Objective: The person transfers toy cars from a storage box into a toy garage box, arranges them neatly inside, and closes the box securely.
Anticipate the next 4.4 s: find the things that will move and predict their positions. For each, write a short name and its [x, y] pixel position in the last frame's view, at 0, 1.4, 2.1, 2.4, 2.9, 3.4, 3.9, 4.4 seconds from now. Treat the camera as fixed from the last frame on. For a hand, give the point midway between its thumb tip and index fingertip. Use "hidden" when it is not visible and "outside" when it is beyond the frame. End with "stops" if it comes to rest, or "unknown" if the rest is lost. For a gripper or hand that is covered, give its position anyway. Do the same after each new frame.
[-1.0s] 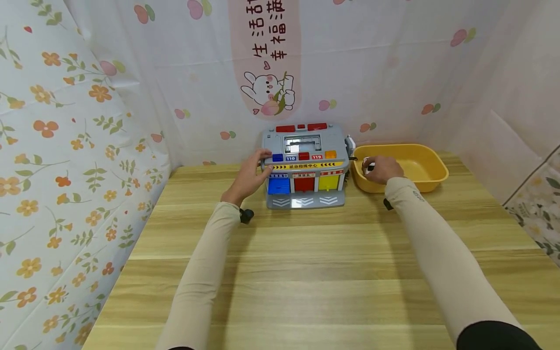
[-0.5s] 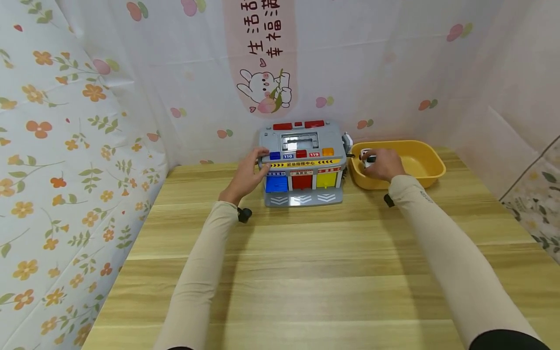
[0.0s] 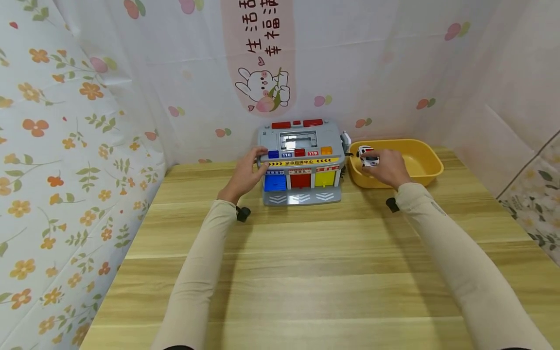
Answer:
white toy police car: [368, 157] [360, 173] [353, 184] [351, 187] [340, 191] [327, 194] [316, 197] [303, 200]
right hand: [366, 162] [357, 180] [351, 192] [349, 196] [339, 199] [326, 201] [318, 204] [302, 210]

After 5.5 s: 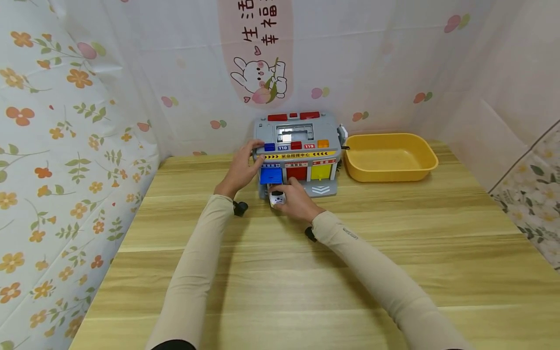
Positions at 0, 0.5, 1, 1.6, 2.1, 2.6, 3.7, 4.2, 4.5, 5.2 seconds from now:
left hand: [267, 149] [268, 149] [269, 148] [268, 148] [268, 148] [268, 149] [272, 158] stops
right hand: [273, 199] [275, 194] [277, 205] [271, 207] [273, 205] [278, 204] [301, 178] [316, 156] [324, 150] [325, 148]

